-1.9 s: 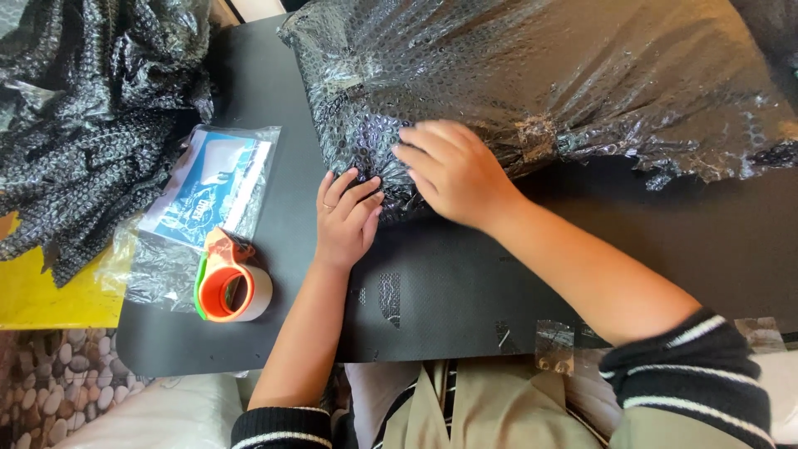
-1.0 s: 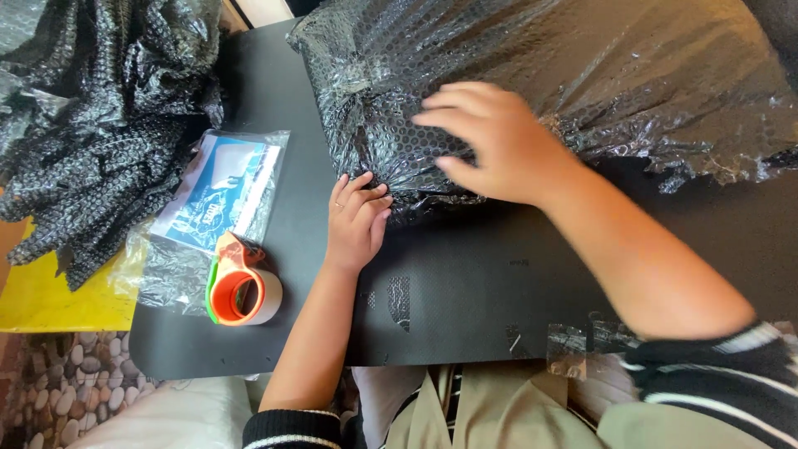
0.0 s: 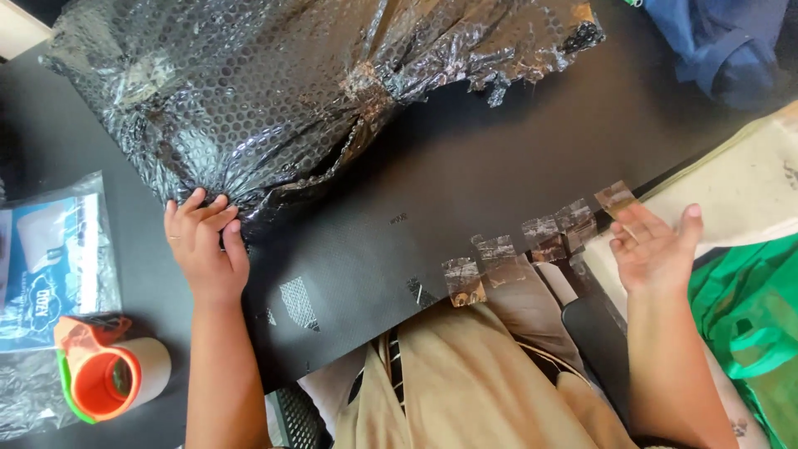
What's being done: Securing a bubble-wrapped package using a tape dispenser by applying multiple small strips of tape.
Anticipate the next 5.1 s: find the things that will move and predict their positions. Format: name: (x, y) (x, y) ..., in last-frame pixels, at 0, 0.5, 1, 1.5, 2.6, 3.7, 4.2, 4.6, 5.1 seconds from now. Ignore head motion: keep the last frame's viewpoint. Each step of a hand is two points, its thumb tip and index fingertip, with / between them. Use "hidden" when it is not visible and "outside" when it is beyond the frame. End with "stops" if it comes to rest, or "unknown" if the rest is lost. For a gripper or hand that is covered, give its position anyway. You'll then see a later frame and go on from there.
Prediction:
black bubble-wrapped package: (299, 69) (299, 69) (299, 69) (299, 69) (299, 69) (276, 37) (278, 32) (285, 42) (277, 43)
clear tape strip: (617, 202) (622, 179) (261, 256) (239, 193) (235, 194) hidden hidden hidden hidden
left hand: (229, 221)/(232, 214) (231, 218)/(236, 215) (227, 216)/(229, 209) (223, 211)/(229, 207) (228, 211)/(217, 202) (174, 226)/(133, 186) (269, 214)/(270, 189) (410, 213)/(444, 189) (436, 183)/(446, 164)
right hand: (697, 210)/(633, 207) (635, 193)/(633, 190) (256, 262)/(268, 247) (255, 199)/(230, 175) (251, 208)/(227, 179) unknown

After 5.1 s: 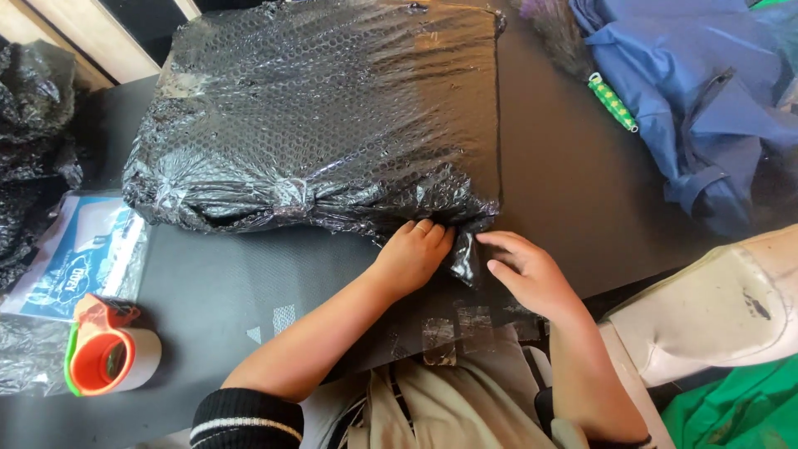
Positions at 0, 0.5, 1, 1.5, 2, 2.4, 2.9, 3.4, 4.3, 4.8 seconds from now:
clear tape strip: (554, 308) (554, 308) (554, 308) (554, 308) (554, 308) (554, 308) (554, 308) (562, 308) (460, 185) (461, 179)
left hand: (438, 249)/(450, 235) (441, 248)/(450, 245) (445, 232)/(448, 227) (446, 204)/(448, 188) (462, 256)/(460, 202) (455, 226)/(453, 190) (436, 220)/(455, 191) (435, 215)/(455, 192) (435, 213)/(454, 190) (440, 222)/(460, 202)
right hand: (493, 268)/(481, 239) (451, 285)/(448, 243) (472, 239)/(468, 221) (469, 203)/(489, 187) (471, 198)/(488, 181) (494, 199)/(505, 178) (631, 314)/(622, 308) (581, 319)/(589, 317) (470, 209)/(467, 188) (472, 205)/(467, 166)

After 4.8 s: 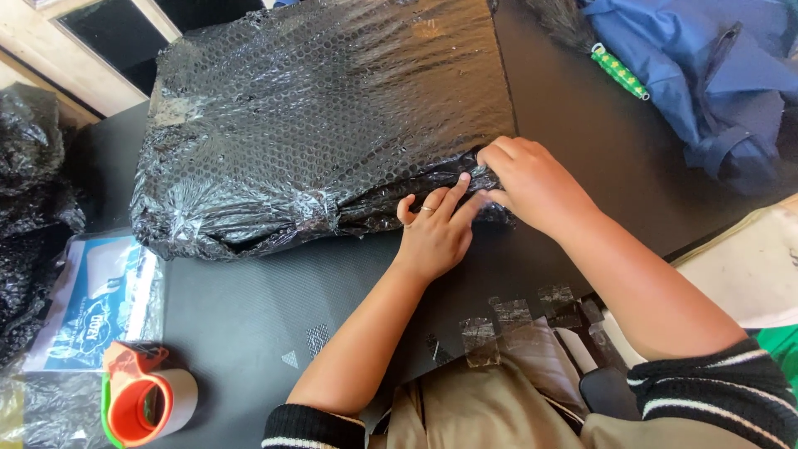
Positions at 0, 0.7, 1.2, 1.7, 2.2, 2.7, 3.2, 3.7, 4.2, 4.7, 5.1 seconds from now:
black bubble-wrapped package: (330, 125) (330, 125) (330, 125) (330, 125) (330, 125) (337, 120) (331, 123) (290, 182) (287, 177) (300, 182) (389, 152)
left hand: (463, 221)/(482, 198) (460, 217)/(480, 197) (459, 216)/(477, 192) (463, 213)/(475, 186) (472, 217)/(481, 186) (500, 224)/(502, 195) (433, 231)/(463, 195) (287, 378)/(253, 336) (339, 363)/(259, 342) (341, 386)/(258, 345) (238, 278)/(176, 254)
right hand: (495, 199)/(486, 160) (497, 199)/(491, 190) (487, 204)/(483, 166) (484, 204)/(480, 163) (495, 205)/(498, 166) (549, 159)/(531, 147) (541, 164)/(521, 165) (528, 176)/(522, 164) (462, 151)/(468, 92) (474, 177)/(481, 171) (503, 316)/(482, 268)

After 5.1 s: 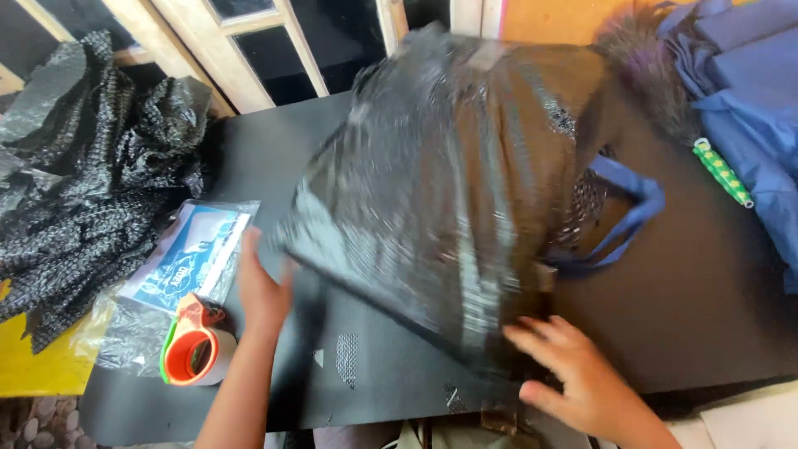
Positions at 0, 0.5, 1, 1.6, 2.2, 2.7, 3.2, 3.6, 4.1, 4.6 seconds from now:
black bubble-wrapped package: (455, 193) (455, 179) (411, 178) (409, 181) (405, 182) (403, 183) (398, 182) (394, 176) (394, 176) (386, 171)
left hand: (296, 268)/(256, 234) (406, 324)/(416, 276) (300, 302)/(267, 253) (341, 283)/(346, 270) (341, 299)/(343, 287) (349, 314)/(349, 312) (376, 300)/(373, 285) (396, 233)/(394, 232) (369, 211)/(372, 203) (391, 238)/(394, 230)
right hand: (522, 380)/(514, 327) (589, 342)/(586, 310) (590, 336)/(597, 294) (529, 270)/(518, 261) (553, 273)/(546, 280) (551, 276)/(542, 283) (566, 281)/(548, 283) (485, 339)/(480, 312) (442, 300)/(443, 291) (515, 198)/(511, 159)

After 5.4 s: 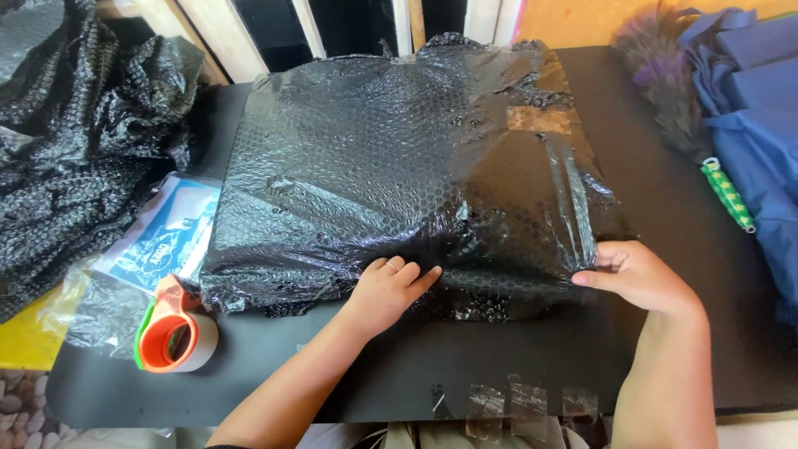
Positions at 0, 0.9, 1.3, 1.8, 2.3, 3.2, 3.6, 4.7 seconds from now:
black bubble-wrapped package: (399, 175) (406, 166) (411, 167) (411, 165) (411, 168) (410, 168) (418, 164) (407, 167)
left hand: (410, 275)/(438, 266) (432, 288)/(437, 254) (415, 311)/(417, 283) (416, 279)/(418, 264) (413, 274)/(414, 258) (421, 238)/(433, 235) (411, 237)/(431, 219) (415, 229)/(427, 218)
right hand: (574, 276)/(572, 271) (462, 282)/(462, 257) (462, 322)/(463, 266) (476, 280)/(466, 273) (484, 234)/(474, 229) (474, 224)/(497, 205) (477, 229)/(496, 205) (578, 256)/(573, 238)

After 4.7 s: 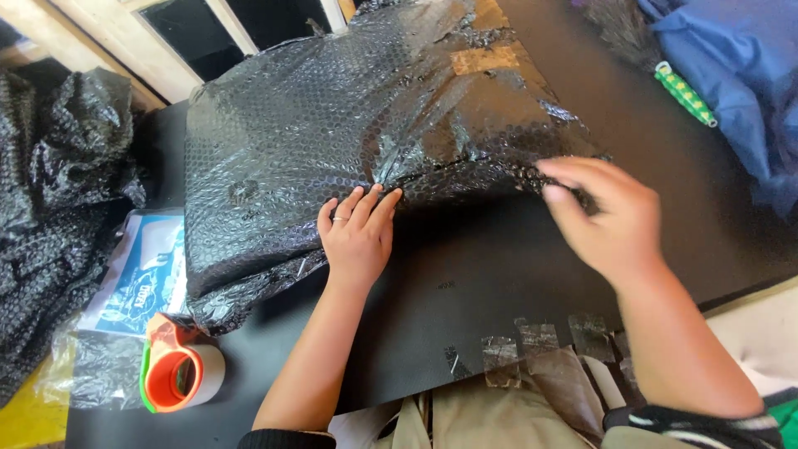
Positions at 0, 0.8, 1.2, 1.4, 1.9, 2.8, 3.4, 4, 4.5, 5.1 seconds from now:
black bubble-wrapped package: (362, 143) (361, 146) (361, 146) (361, 146) (361, 146) (361, 146) (361, 146) (374, 123) (422, 125) (424, 134)
clear tape strip: (589, 335) (583, 333) (589, 333) (576, 328) (434, 240) (395, 192) (386, 187) hidden hidden hidden
left hand: (387, 205)/(396, 190) (387, 207)/(399, 195) (385, 210)/(397, 197) (381, 206)/(394, 196) (383, 204)/(383, 192) (388, 207)/(380, 190) (390, 211)/(368, 183) (212, 239)/(185, 241) (297, 298)/(297, 271) (367, 342)/(352, 344)
right hand: (550, 189)/(541, 172) (601, 350)/(604, 344) (606, 351)/(599, 350) (594, 341)/(588, 361) (433, 238)/(439, 226) (397, 205)/(391, 199) (390, 203)/(385, 180) (401, 205)/(384, 181) (442, 190)/(447, 187) (440, 291)/(414, 287)

